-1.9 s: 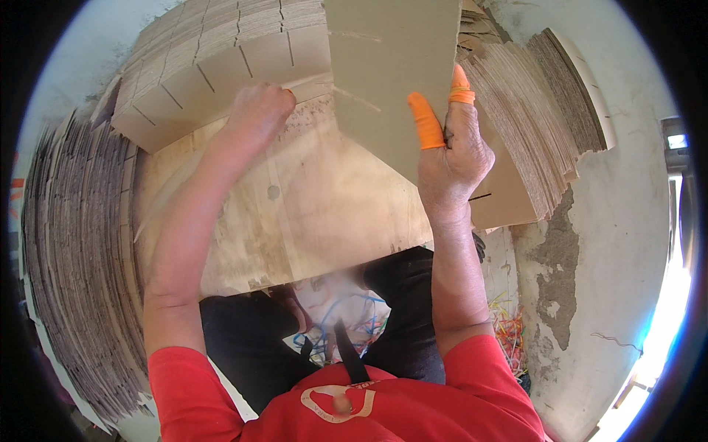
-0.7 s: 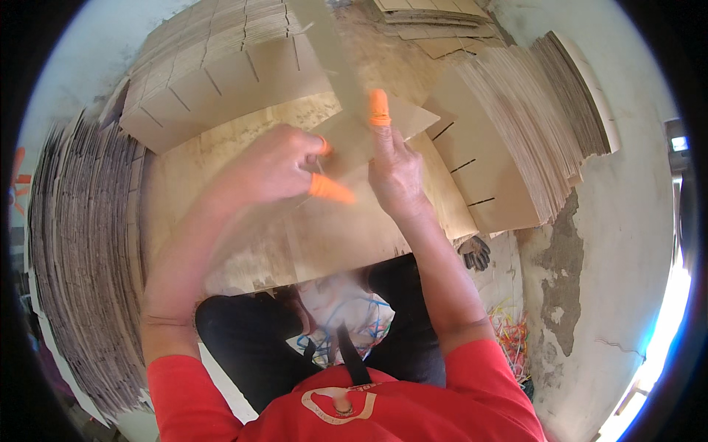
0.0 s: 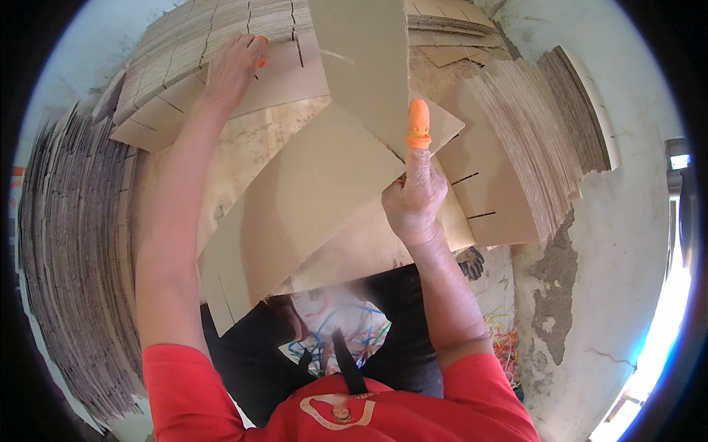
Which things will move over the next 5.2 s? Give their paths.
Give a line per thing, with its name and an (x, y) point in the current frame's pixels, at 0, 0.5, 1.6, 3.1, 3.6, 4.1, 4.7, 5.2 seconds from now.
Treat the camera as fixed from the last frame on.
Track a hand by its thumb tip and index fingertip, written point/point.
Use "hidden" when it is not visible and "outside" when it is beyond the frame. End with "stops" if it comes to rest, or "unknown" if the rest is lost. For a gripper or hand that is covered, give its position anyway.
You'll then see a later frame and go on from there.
short slotted cardboard sheet: (367, 66) (353, 69) (344, 54) (387, 154) (409, 190) (409, 188) (422, 191) (454, 264)
long slotted cardboard strip: (304, 199) (300, 208) (328, 214) (329, 318) (335, 332) (335, 330) (355, 279) (361, 312)
long slotted cardboard strip: (238, 88) (253, 109) (312, 145) (302, 266) (303, 275) (302, 271) (338, 238) (316, 261)
long slotted cardboard strip: hidden (207, 78) (222, 85) (242, 119) (245, 131) (252, 133) (307, 178) (292, 182)
short slotted cardboard sheet: (487, 171) (487, 171) (487, 171) (487, 171) (487, 171) (487, 171) (487, 171) (475, 163)
left hand: (256, 57)/(260, 48) (273, 81)/(280, 77) (256, 49)/(256, 35) (301, 91)/(291, 83) (301, 113)/(289, 106) (310, 117)/(291, 111) (313, 213)/(294, 170) (277, 288)/(263, 286)
right hand: (411, 171)/(419, 106) (398, 172)/(392, 113) (393, 181)/(388, 123) (420, 250)/(421, 202) (424, 259)/(423, 213) (418, 258)/(419, 215) (445, 237)/(431, 196) (519, 191)/(532, 181)

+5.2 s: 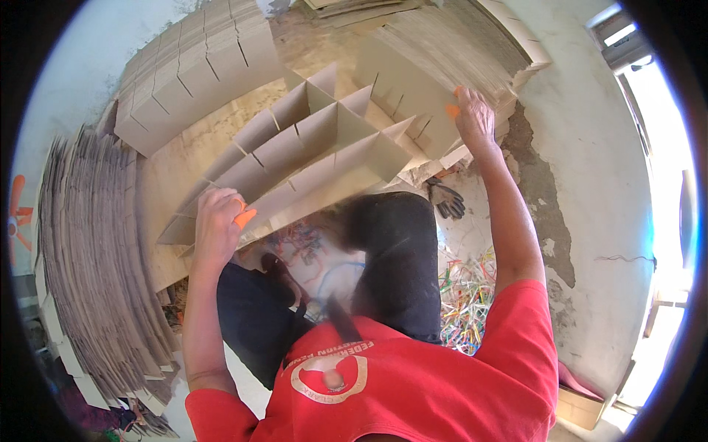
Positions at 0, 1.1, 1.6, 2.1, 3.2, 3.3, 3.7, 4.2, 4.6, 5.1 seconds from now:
long slotted cardboard strip: (304, 190) (291, 199) (287, 200) (287, 200) (287, 200) (287, 200) (287, 200) (282, 204) (285, 204) (294, 197)
short slotted cardboard sheet: (407, 97) (341, 88) (329, 98) (314, 121) (318, 142) stops
short slotted cardboard sheet: hidden hidden hidden (392, 87) (403, 86) (402, 72) (430, 39) (277, 131) (267, 154) (282, 160)
short slotted cardboard sheet: hidden hidden hidden hidden hidden hidden hidden hidden (398, 103) (398, 83)
left hand: (252, 213)/(240, 210) (262, 204)/(244, 206) (245, 129)/(236, 126) (244, 128)/(227, 130) (227, 207)/(219, 193) (229, 213)/(220, 202) (259, 210)/(239, 191) (275, 199)/(271, 190) (275, 195)/(270, 187) (254, 213)/(235, 192)
right hand: (449, 106)/(458, 93) (410, 98)/(409, 58) (399, 101)/(388, 69) (367, 139)/(352, 119) (448, 95)/(456, 87) (447, 93)/(456, 90) (462, 55)/(474, 29) (342, 130)/(323, 99) (315, 177)/(284, 140) (443, 105)/(444, 86)

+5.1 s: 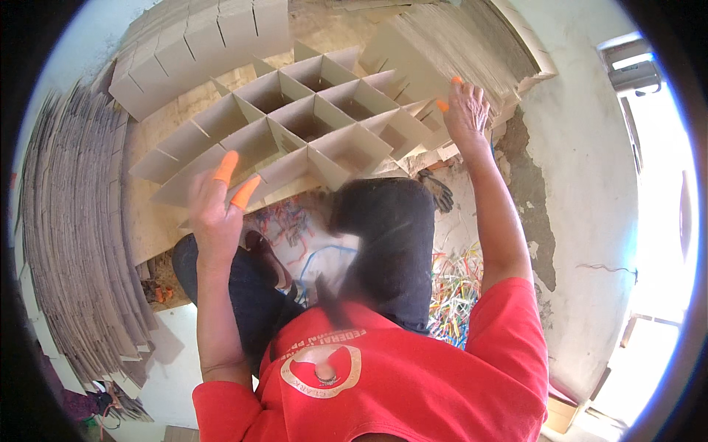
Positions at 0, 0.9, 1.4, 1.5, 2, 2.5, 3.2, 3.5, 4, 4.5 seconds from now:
long slotted cardboard strip: (297, 168) (270, 183) (273, 179) (272, 176) (302, 152) (283, 167) (283, 167) (283, 167) (268, 174) (261, 185)
short slotted cardboard sheet: (409, 69) (233, 121) (219, 137) (221, 146) (224, 150) (230, 155) stops
short slotted cardboard sheet: hidden hidden (412, 82) (412, 82) (412, 82) (414, 75) (361, 24) (302, 82) (222, 115) (171, 165)
short slotted cardboard sheet: hidden hidden hidden hidden hidden hidden hidden (250, 102) (275, 109) (275, 109)
left hand: (251, 182)/(234, 157) (238, 190)/(232, 182) (237, 184)/(234, 175) (236, 184)/(234, 175) (237, 179)/(234, 169) (207, 205)/(190, 185) (206, 202)/(189, 186) (212, 202)/(192, 190) (212, 203)/(202, 193) (210, 201)/(204, 192)
right hand: (449, 97)/(453, 79) (307, 117)/(293, 64) (263, 132)/(239, 107) (266, 144)/(247, 129) (279, 195)/(261, 166) (457, 96)/(462, 80) (419, 29)/(431, 41) (368, 71)/(367, 71) (306, 80)/(305, 30) (221, 140)/(204, 105)

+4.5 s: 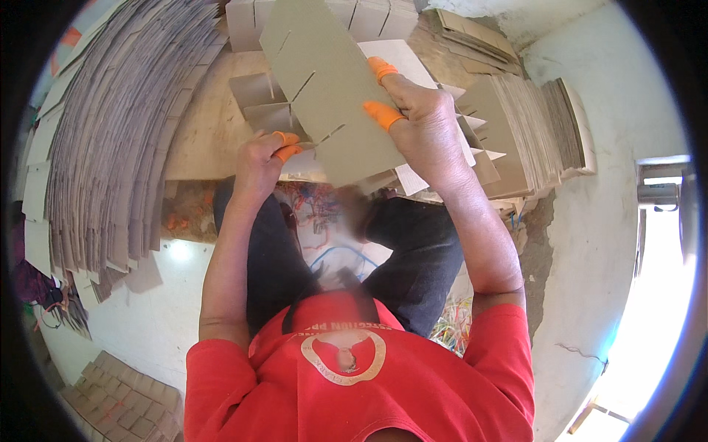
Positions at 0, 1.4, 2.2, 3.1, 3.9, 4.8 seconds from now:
long slotted cardboard strip: (310, 166) (294, 171) (327, 123) hidden hidden hidden
short slotted cardboard sheet: (330, 94) (292, 106) hidden hidden hidden hidden
short slotted cardboard sheet: (412, 105) (412, 105) (467, 82) (382, 103) (453, 55) (456, 45)
long slotted cardboard strip: hidden (312, 23) (312, 23) (312, 23) (321, 25) (333, 56)
left hand: (294, 150)/(293, 140) (294, 139)/(293, 121) (310, 96)/(318, 74) (199, 90)/(193, 82) (354, 16)/(352, 0) (369, 53)/(374, 50)
right hand: (371, 103)/(374, 68) (326, 144)/(322, 140) (504, 101)/(507, 93) (436, 107)/(434, 92) (451, 91)/(485, 74) (449, 80)/(485, 63)

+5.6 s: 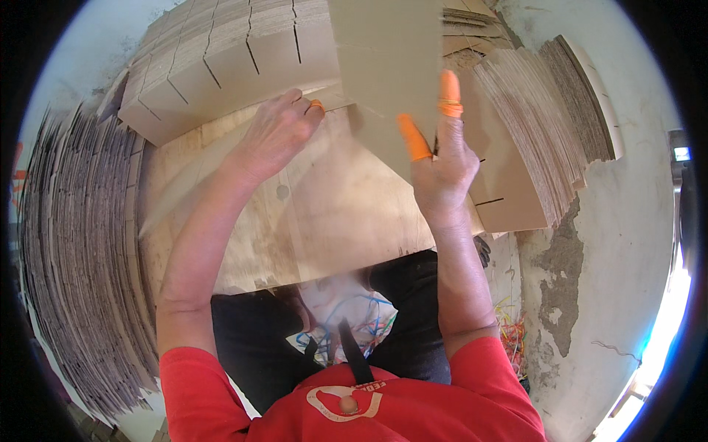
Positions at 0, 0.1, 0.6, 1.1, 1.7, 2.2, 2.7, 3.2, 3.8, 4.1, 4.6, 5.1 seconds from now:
short slotted cardboard sheet: (387, 72) (378, 73) (381, 58) (369, 62) (354, 63) (359, 56) (338, 49) (328, 53) (360, 70) (381, 140) (406, 174) (406, 174)
long slotted cardboard strip: (260, 133) (265, 137) (311, 157) (309, 177) (311, 189) (316, 185) (323, 191) (316, 197) (317, 205) (321, 231) (349, 229) (349, 229)
long slotted cardboard strip: (227, 75) (227, 75) (227, 75) (228, 77) (243, 101) (277, 117) (297, 135) (287, 138) (290, 149) (299, 189) (324, 217) (324, 217)
long slotted cardboard strip: hidden hidden hidden hidden (215, 75) (215, 75) (224, 76) (236, 81) (259, 86) (274, 147) (241, 189) (241, 189)
short slotted cardboard sheet: (498, 166) (498, 166) (498, 166) (498, 166) (498, 166) (498, 166) (498, 166) (498, 166) (498, 166) (498, 166) (487, 154) (536, 137)
left hand: (305, 125)/(309, 118) (312, 129)/(317, 121) (308, 85)/(299, 53) (262, 44)/(265, 32) (280, 68)/(287, 63) (332, 106)/(327, 90) (257, 43)/(258, 24) (261, 49)/(265, 37) (303, 66)/(304, 50) (321, 122)/(314, 105) (283, 219)/(273, 190) (293, 242)/(286, 224)
right hand: (401, 121)/(444, 74) (391, 131)/(423, 78) (405, 153)/(412, 93) (404, 152)/(414, 91) (406, 166)/(400, 105) (399, 159)/(391, 104) (403, 172)/(388, 112) (391, 169)/(380, 113) (416, 184)/(396, 120) (440, 199)/(415, 151) (524, 180)/(537, 163) (560, 177)/(576, 166)

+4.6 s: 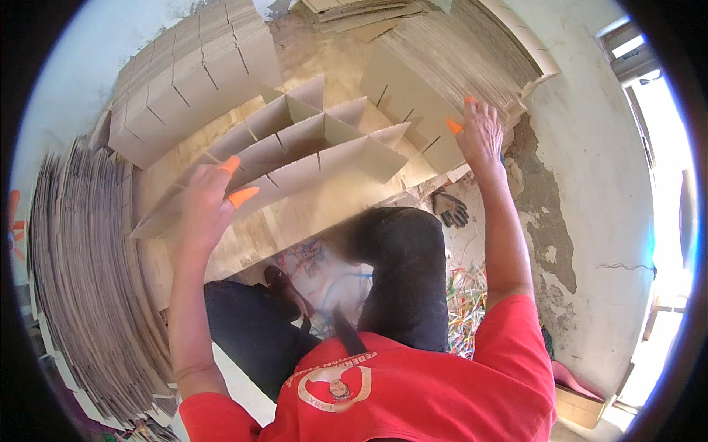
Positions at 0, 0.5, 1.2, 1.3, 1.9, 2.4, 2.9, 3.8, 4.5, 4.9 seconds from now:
long slotted cardboard strip: (304, 175) (304, 175) (284, 199) (283, 197) (281, 206) (281, 206) (281, 206) (271, 215) stops
long slotted cardboard strip: (274, 151) (274, 151) (274, 151) (274, 151) (241, 183) (217, 202) stops
long slotted cardboard strip: (249, 133) (249, 133) (249, 133) (249, 133) (249, 133) (217, 164) (178, 200) stops
short slotted cardboard sheet: (415, 105) (434, 67) (313, 107) (307, 115) (300, 126) (298, 159) stops
short slotted cardboard sheet: hidden hidden hidden hidden hidden (404, 109) (410, 106) (252, 158) (231, 171) (249, 183)
left hand: (247, 187)/(235, 163) (259, 206)/(250, 191) (270, 198)/(263, 189) (270, 199)/(262, 190) (245, 169)/(233, 167) (224, 134)/(214, 123) (200, 214)/(185, 194) (258, 224)/(248, 211) (256, 214)/(249, 205) (257, 212)/(249, 201)
right hand: (456, 117)/(462, 98) (471, 93)/(482, 79) (384, 112)/(377, 64) (379, 118)/(369, 71) (366, 128)/(350, 84) (342, 170)/(317, 158) (452, 116)/(456, 94) (335, 131)/(313, 79) (295, 172)/(259, 154) (309, 198)/(283, 180)

